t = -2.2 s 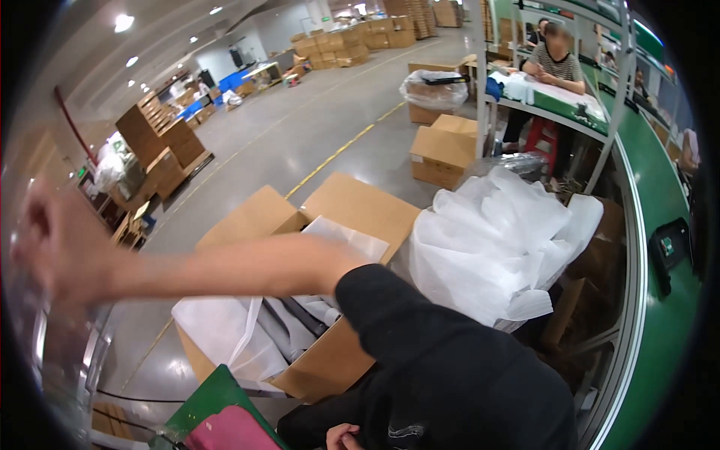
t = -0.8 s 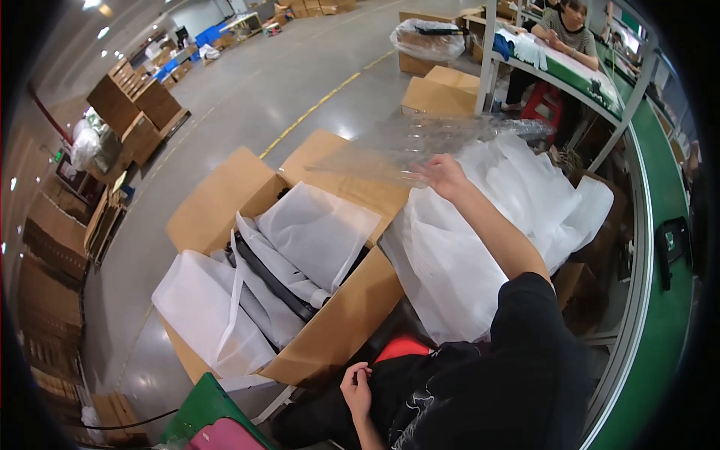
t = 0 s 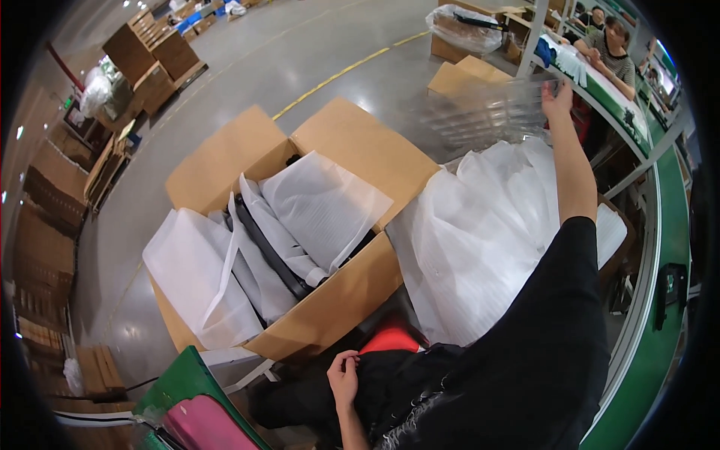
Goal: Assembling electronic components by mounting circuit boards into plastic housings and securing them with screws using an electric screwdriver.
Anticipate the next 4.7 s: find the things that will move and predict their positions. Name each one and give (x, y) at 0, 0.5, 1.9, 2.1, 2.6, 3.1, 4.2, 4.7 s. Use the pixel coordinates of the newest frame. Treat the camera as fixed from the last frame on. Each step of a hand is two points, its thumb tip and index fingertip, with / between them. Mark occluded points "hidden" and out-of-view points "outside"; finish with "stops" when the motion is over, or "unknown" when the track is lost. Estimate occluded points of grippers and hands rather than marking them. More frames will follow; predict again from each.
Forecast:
clear plastic tray: (484, 112) (498, 135) hidden hidden hidden hidden hidden hidden
black plastic housing: (270, 253) (270, 253) (260, 247) (265, 242) (180, 341) outside (279, 434) (279, 434)
left hand: (350, 357)/(356, 353) (348, 363)/(353, 359) (328, 394)/(318, 387) (321, 379)/(310, 372) (256, 402)/(218, 420) outside outside outside
right hand: (559, 77)/(557, 79) (439, 121)/(443, 108) (280, 253)/(277, 246) (283, 249)/(279, 242) (228, 369)/(179, 358) outside outside outside

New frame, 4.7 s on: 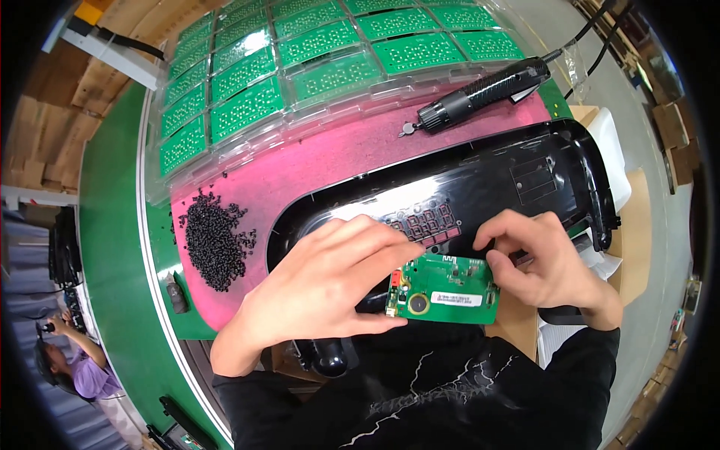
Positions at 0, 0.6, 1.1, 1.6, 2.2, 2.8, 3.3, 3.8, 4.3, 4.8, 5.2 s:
green circuit board: (443, 289) (426, 227) (421, 223) (417, 223) (409, 229) stops
black electric screwdriver: (481, 96) (481, 96) (481, 96) (481, 96) (492, 95) (486, 65) (518, 214) (514, 262) (530, 254) (484, 287) (530, 248)
left hand: (395, 315)/(419, 247) (390, 272)/(380, 213) (387, 270)/(371, 210) (390, 273)/(372, 208) (238, 213)/(231, 192) (248, 193)/(250, 179) (368, 243)/(374, 223) (334, 201)/(340, 176) (342, 201)/(351, 179) (343, 194)/(354, 173) (361, 204)/(365, 184)
right hand: (494, 257)/(490, 245) (483, 245)/(475, 194) (477, 239)/(468, 189) (480, 236)/(469, 188) (545, 77)/(536, 54) (524, 16)/outside (689, 208)/(619, 70) (671, 307)/(667, 190) (641, 348)/(655, 260) (596, 424)/(652, 289) (641, 369)/(656, 220)

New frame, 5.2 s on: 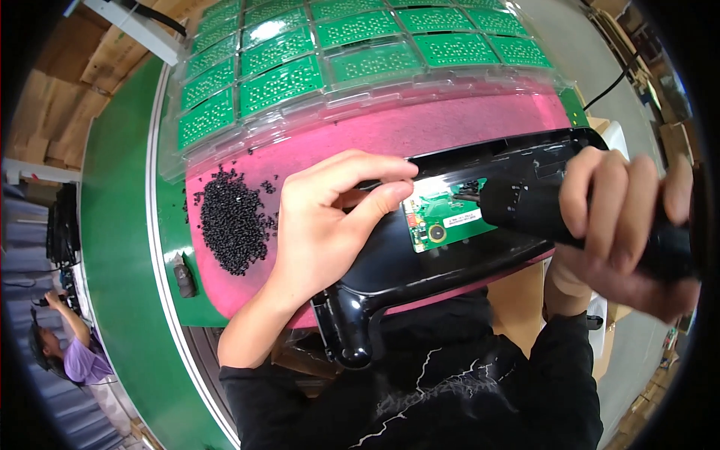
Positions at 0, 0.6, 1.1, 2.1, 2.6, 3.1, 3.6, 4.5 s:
black electric screwdriver: (585, 223) (596, 168) (589, 145) (542, 215) (544, 169) (534, 160) (516, 130) (552, 241)
left hand: (401, 188)/(407, 168) (431, 253)/(420, 237) (411, 249)/(414, 236) (430, 241)/(420, 224) (402, 210)/(407, 204) (398, 186)/(381, 183) (397, 196)/(381, 190) (425, 235)/(421, 225)
right hand: (666, 335)/(673, 205) (646, 198)/(579, 127) (602, 172)/(540, 111) (677, 294)/(649, 149) (690, 179)/(560, 76) (589, 181)/(486, 112) (482, 188)/(438, 121) (673, 297)/(651, 200)

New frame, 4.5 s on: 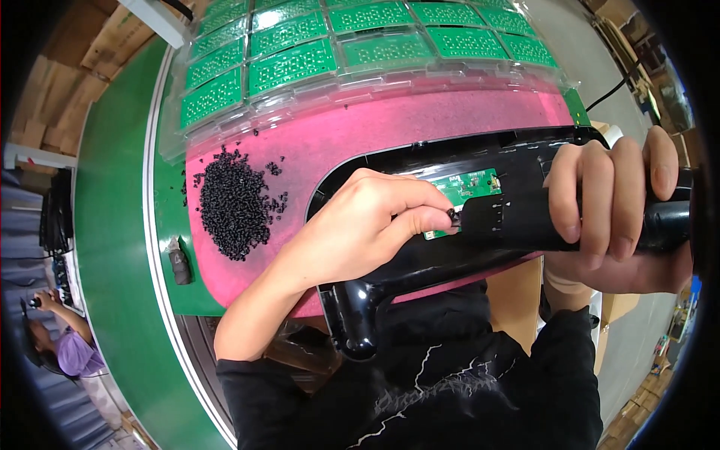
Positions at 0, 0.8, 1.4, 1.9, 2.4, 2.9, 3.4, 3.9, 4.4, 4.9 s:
green circuit board: (464, 197) (464, 197) (464, 197) (464, 197) (464, 197) (464, 197) (464, 197) (464, 204) (464, 202) (461, 213)
black electric screwdriver: (574, 219) (570, 223) (569, 220) (565, 229) (564, 205) (581, 227) (588, 247) (607, 191) (606, 181) (557, 96)
left hand: (438, 219)/(434, 209) (417, 179)/(407, 177) (421, 182)/(407, 181) (417, 181)/(409, 178) (423, 195)/(408, 189) (435, 224)/(426, 209) (440, 245)/(448, 211) (420, 248)/(446, 186) (422, 246)/(446, 188) (384, 177)/(387, 142)
right hand: (682, 275)/(660, 184) (598, 326)/(531, 199) (612, 311)/(547, 190) (599, 349)/(543, 202) (573, 289)/(505, 179) (684, 292)/(667, 199) (667, 336)/(668, 226) (657, 218)/(599, 155) (635, 218)/(573, 147) (612, 95)/(583, 80)

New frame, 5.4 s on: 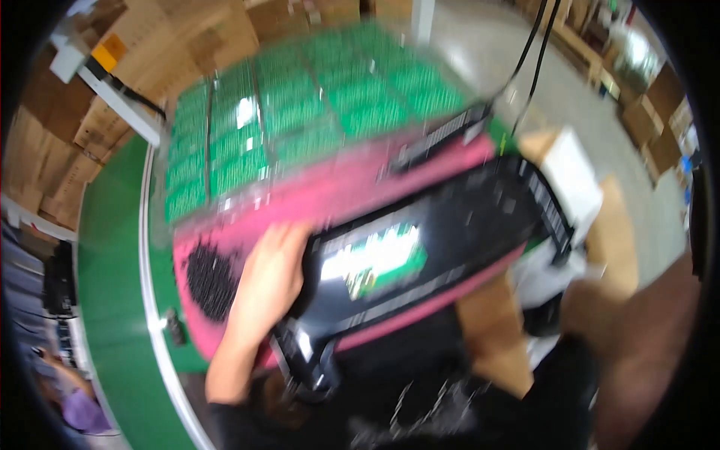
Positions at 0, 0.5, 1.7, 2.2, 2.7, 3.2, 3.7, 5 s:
black plastic housing: (411, 256) (413, 251) (111, 333) (115, 338) (122, 346) (134, 359) stops
black plastic housing: hidden hidden (555, 310) (534, 326) (562, 335) (581, 259) (390, 262) (387, 253)
green circuit board: (374, 118) (374, 118) (374, 118) (374, 118) (374, 118) (374, 118) (374, 118) (341, 233)
left hand: (303, 243)/(312, 222) (310, 264)/(301, 259) (124, 345)/(112, 345) (115, 305)/(98, 296) (159, 296)/(150, 289) (337, 312)/(326, 264) (287, 277)/(297, 247) (321, 275)/(316, 212)
right hand: (638, 295)/(672, 241) (646, 260)/(672, 233) (571, 224)/(575, 216) (547, 312)/(562, 313) (574, 347)/(575, 347) (554, 302)/(561, 284) (425, 273)/(420, 257) (373, 224)/(367, 195)

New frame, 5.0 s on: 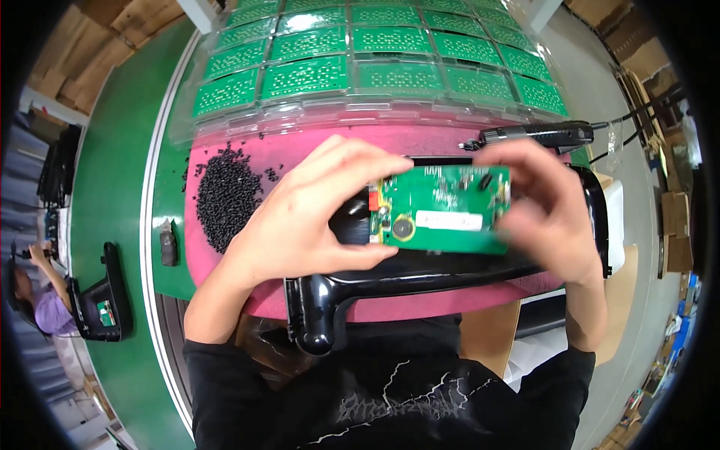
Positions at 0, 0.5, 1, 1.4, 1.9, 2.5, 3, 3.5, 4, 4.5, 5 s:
green circuit board: (440, 209) (443, 269) (438, 217) (438, 214) (433, 217) (431, 214) (418, 211) (410, 204) stops
black electric screwdriver: (532, 136) (532, 136) (532, 136) (532, 136) (532, 136) (536, 142) (534, 80) (539, 155) (545, 188) (535, 216) (567, 186)
left hand: (379, 244)/(408, 164) (390, 293)/(427, 235) (395, 256)/(416, 192) (390, 256)/(410, 194) (393, 257)/(411, 191) (392, 259)/(414, 180) (399, 241)/(399, 168) (399, 241)/(397, 226) (386, 209)/(386, 196) (386, 229)/(382, 210) (379, 210)/(378, 195)
right hand: (486, 216)/(482, 170) (490, 289)/(485, 242) (480, 252)/(483, 191) unknown

